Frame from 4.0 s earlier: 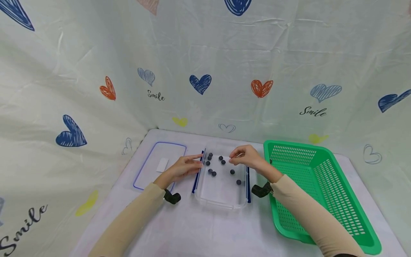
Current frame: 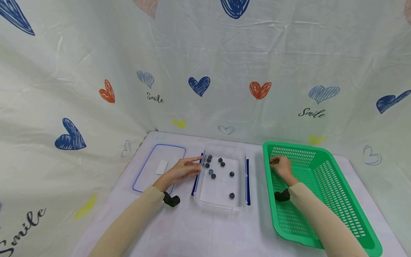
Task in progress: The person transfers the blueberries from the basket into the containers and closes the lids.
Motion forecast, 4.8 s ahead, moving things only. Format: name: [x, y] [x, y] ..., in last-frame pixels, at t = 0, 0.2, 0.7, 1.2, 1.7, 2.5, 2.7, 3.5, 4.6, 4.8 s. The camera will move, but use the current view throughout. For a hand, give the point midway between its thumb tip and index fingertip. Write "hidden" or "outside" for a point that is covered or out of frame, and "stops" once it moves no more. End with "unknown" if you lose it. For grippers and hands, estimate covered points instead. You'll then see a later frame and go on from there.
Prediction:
blueberry: hidden hidden [271, 163] [277, 163] [286, 162] [296, 159] [296, 159] [284, 157] [248, 155] [242, 156]
right hand: [270, 165] [270, 165] [271, 165] [277, 164] [285, 163] [297, 160] [297, 160] [284, 158] [248, 157] [242, 158]

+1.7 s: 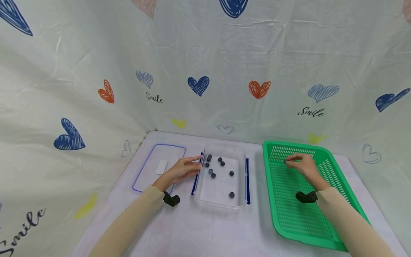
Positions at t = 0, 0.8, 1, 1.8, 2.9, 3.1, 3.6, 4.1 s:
blueberry: [285, 161] [296, 159] [296, 158] [283, 156] [247, 154] [242, 156] [232, 159] [226, 168]
right hand: [285, 163] [296, 159] [296, 159] [284, 157] [248, 156] [242, 157] [232, 160] [228, 165]

